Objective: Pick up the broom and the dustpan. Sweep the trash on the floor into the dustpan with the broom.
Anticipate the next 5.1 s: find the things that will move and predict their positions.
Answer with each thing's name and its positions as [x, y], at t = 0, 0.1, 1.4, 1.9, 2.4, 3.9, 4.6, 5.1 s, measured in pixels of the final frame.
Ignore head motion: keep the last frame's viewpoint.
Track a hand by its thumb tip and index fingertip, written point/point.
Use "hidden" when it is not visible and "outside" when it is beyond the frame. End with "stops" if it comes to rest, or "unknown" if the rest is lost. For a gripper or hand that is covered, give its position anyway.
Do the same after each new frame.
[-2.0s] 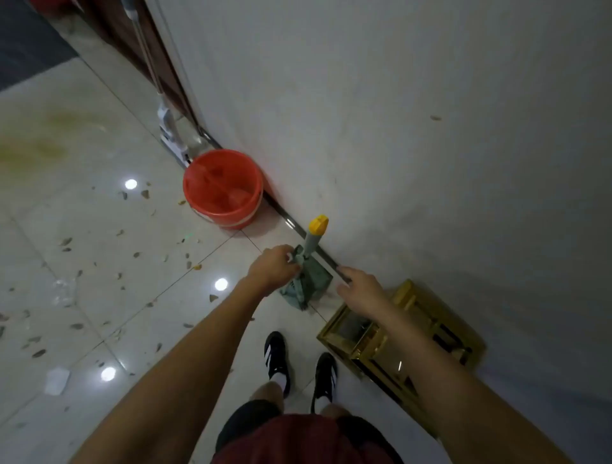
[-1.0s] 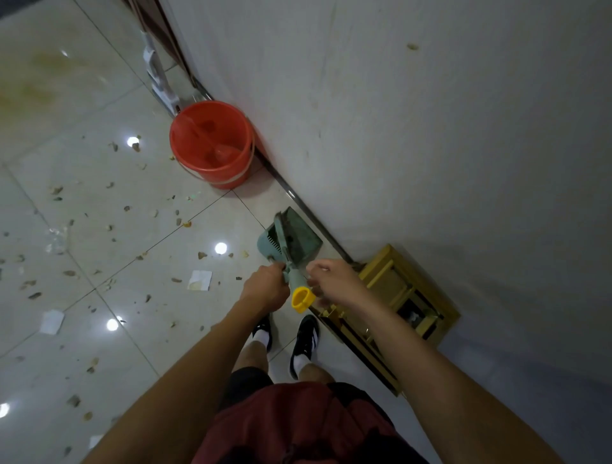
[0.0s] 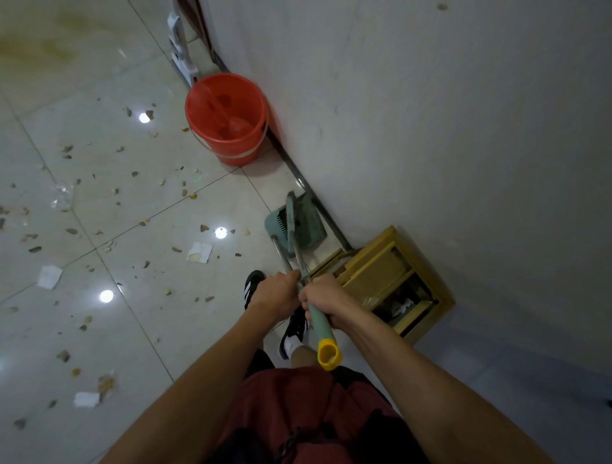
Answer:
green broom with yellow-tipped handle: [299, 260] [301, 256] [261, 237] [238, 254] [136, 280] [174, 334] [8, 417] outside
green long-handled dustpan: [296, 225] [293, 222] [197, 264] [132, 274] [33, 301] [38, 400] outside outside
left hand: [299, 291]/[296, 276] [300, 291]/[296, 274] [180, 317]/[185, 304] [112, 330]/[119, 317] [14, 365]/[30, 346] outside/[24, 440] outside outside
right hand: [303, 300]/[301, 299] [303, 302]/[301, 301] [295, 283]/[288, 271] [252, 285]/[257, 282] [151, 312]/[150, 314] [193, 361]/[184, 368] [35, 436]/[31, 437] outside

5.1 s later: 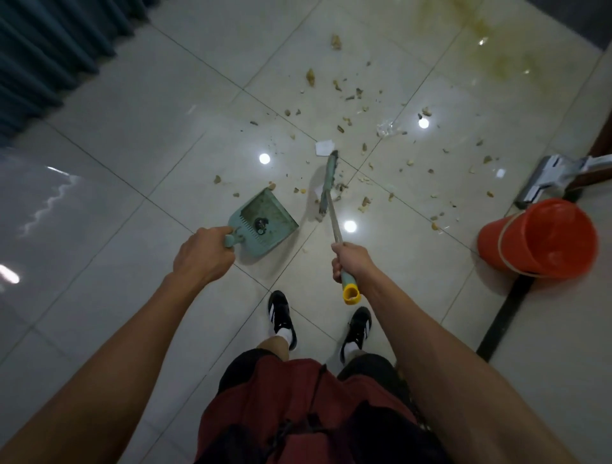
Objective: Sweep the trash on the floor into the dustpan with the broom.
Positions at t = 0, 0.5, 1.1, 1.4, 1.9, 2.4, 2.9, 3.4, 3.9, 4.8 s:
green broom with yellow-tipped handle: [335, 222] [339, 250] [241, 278] [224, 284] [239, 266] [253, 247] [321, 196] [349, 210] [367, 272] [387, 187]
green long-handled dustpan: [262, 224] [276, 277] [222, 349] [208, 352] [211, 345] [208, 314] [261, 277] [318, 256] [338, 348] [346, 240]
stained white paper square: [323, 193] [323, 193] [323, 193] [323, 193] [323, 193] [323, 193] [323, 193] [323, 193] [323, 193] [357, 183]
small white paper rectangle: [246, 217] [246, 217] [246, 217] [246, 217] [246, 217] [246, 217] [246, 217] [246, 217] [246, 217] [301, 178]
left hand: [227, 246]/[235, 241] [249, 317]/[254, 312] [211, 388]/[212, 380] [206, 397]/[209, 387] [219, 384]/[217, 369] [218, 337]/[216, 328] [272, 300]/[264, 295] [342, 295]/[329, 281] [372, 362]/[358, 353] [359, 262]/[349, 259]
right hand: [334, 250]/[331, 252] [349, 274]/[353, 274] [269, 285]/[269, 282] [253, 287]/[254, 284] [286, 262]/[285, 262] [295, 243]/[290, 241] [364, 189]/[357, 189] [400, 204]/[389, 203] [412, 251]/[403, 248] [425, 180]/[420, 181]

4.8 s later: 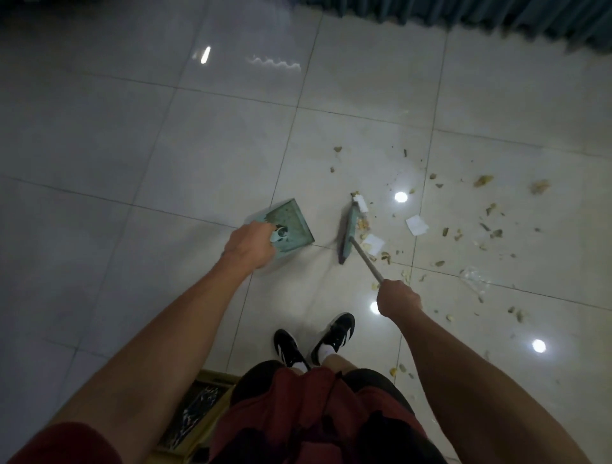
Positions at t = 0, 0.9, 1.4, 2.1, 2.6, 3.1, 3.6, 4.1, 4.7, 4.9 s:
green broom with yellow-tipped handle: [365, 258] [317, 149] [309, 105] [343, 131] [341, 120] [373, 91] [411, 67] [406, 94] [397, 84] [406, 69]
green long-handled dustpan: [286, 228] [247, 113] [253, 61] [296, 56] [304, 56] [337, 36] [377, 25] [394, 19] [403, 7] outside
small white paper rectangle: [361, 203] [382, 210] stops
left hand: [269, 245]/[272, 239] [231, 134]/[238, 130] [231, 74]/[244, 75] [275, 55]/[284, 61] [282, 46]/[294, 55] [313, 26]/[326, 32] [358, 4]/[362, 12] [387, 0]/[389, 10] outside outside
right hand: [388, 291]/[388, 290] [335, 184]/[337, 185] [320, 134]/[323, 141] [339, 160]/[341, 167] [324, 152]/[328, 159] [358, 122]/[360, 128] [397, 92]/[398, 99] [382, 113]/[384, 121] [363, 94]/[368, 104] [371, 84]/[376, 93]

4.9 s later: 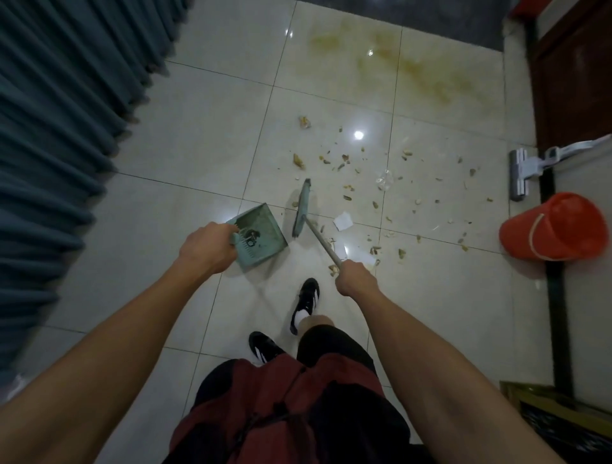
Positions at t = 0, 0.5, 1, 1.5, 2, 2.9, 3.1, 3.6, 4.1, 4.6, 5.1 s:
green broom with yellow-tipped handle: [321, 240] [287, 197] [320, 191] [341, 207] [289, 183] [336, 201] [349, 200] [323, 159] [255, 107] [271, 113] [327, 145]
green long-handled dustpan: [256, 235] [242, 195] [268, 169] [275, 163] [222, 150] [261, 164] [285, 166] [270, 139] [196, 89] [213, 81] [273, 89]
white paper square: [343, 221] [343, 221] [343, 221] [349, 189] [358, 226] stops
left hand: [228, 245]/[235, 240] [216, 205]/[222, 198] [242, 169]/[249, 169] [245, 155]/[257, 155] [197, 147]/[210, 143] [239, 159]/[249, 158] [261, 157]/[270, 157] [232, 131]/[240, 135] [173, 92]/[181, 94] [196, 77]/[201, 81] [262, 87]/[266, 88]
right hand: [346, 279]/[345, 273] [310, 227]/[311, 226] [343, 222]/[342, 222] [349, 239]/[351, 234] [294, 220]/[296, 222] [333, 240]/[334, 240] [346, 239]/[349, 236] [329, 196]/[331, 199] [267, 129]/[271, 138] [285, 135]/[284, 140] [337, 176]/[336, 180]

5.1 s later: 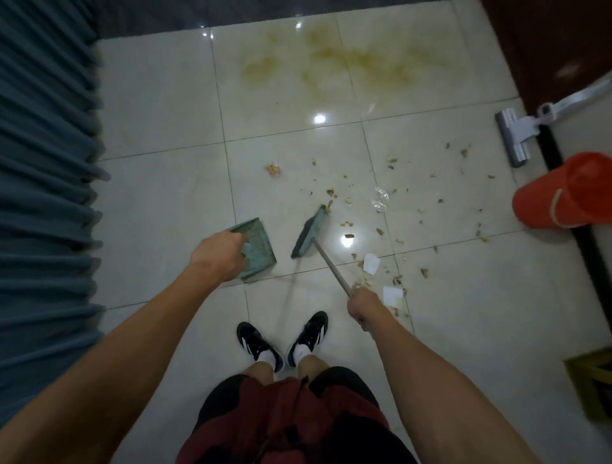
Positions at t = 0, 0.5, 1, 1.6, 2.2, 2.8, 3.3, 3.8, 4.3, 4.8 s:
green broom with yellow-tipped handle: [331, 265] [380, 281] [317, 239] [239, 174] [250, 138] [273, 187] [280, 185] [264, 147] [305, 162] [361, 195]
green long-handled dustpan: [251, 249] [312, 249] [229, 235] [170, 169] [177, 129] [199, 133] [197, 134] [195, 124] [239, 120] [305, 124]
clear plastic scrap: [381, 199] [381, 199] [381, 199] [381, 199] [381, 199] [381, 199] [381, 199] [381, 199] [381, 199] [390, 151]
left hand: [239, 257]/[241, 247] [284, 245]/[294, 239] [203, 232]/[215, 225] [138, 176]/[151, 174] [146, 120]/[157, 122] [173, 118]/[183, 122] [174, 119]/[186, 123] [171, 111]/[179, 116] [217, 103]/[222, 108] [287, 103]/[293, 109]
right hand: [359, 309]/[357, 304] [389, 321]/[390, 317] [327, 287]/[330, 280] [253, 206]/[257, 208] [264, 168]/[267, 171] [270, 220]/[274, 222] [265, 224]/[275, 226] [259, 186]/[264, 189] [305, 195]/[306, 197] [353, 225]/[353, 227]

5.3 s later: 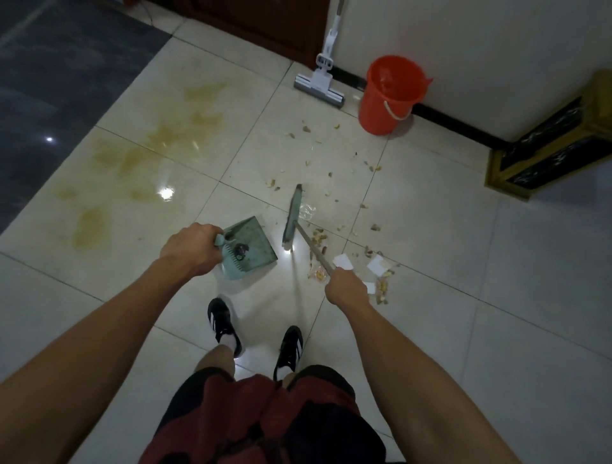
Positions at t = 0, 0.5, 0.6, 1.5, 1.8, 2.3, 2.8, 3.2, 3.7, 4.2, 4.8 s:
green broom with yellow-tipped handle: [313, 246] [231, 205] [219, 200] [295, 239] [333, 261] [326, 227] [269, 165] [231, 131] [243, 117] [274, 137] [302, 163]
green long-handled dustpan: [247, 249] [164, 207] [153, 200] [226, 206] [266, 231] [273, 222] [201, 152] [173, 112] [193, 86] [220, 92] [243, 104]
white paper square: [342, 261] [342, 261] [342, 261] [342, 261] [341, 249] [344, 262] stops
clear plastic scrap: [307, 211] [307, 211] [307, 211] [310, 198] [360, 233] stops
left hand: [216, 247]/[223, 243] [136, 204]/[149, 202] [127, 198]/[138, 197] [198, 203]/[211, 201] [243, 223]/[252, 223] [248, 209]/[255, 208] [184, 143]/[190, 143] [145, 104]/[156, 107] [166, 76]/[173, 80] [198, 79]/[206, 84] [226, 86]/[236, 93]
right hand: [337, 284]/[336, 281] [254, 237]/[257, 239] [241, 229]/[246, 231] [308, 272]/[308, 275] [341, 295]/[341, 295] [335, 272]/[336, 269] [279, 200]/[283, 203] [247, 161]/[249, 165] [259, 142]/[260, 145] [284, 164]/[287, 167] [294, 193]/[299, 194]

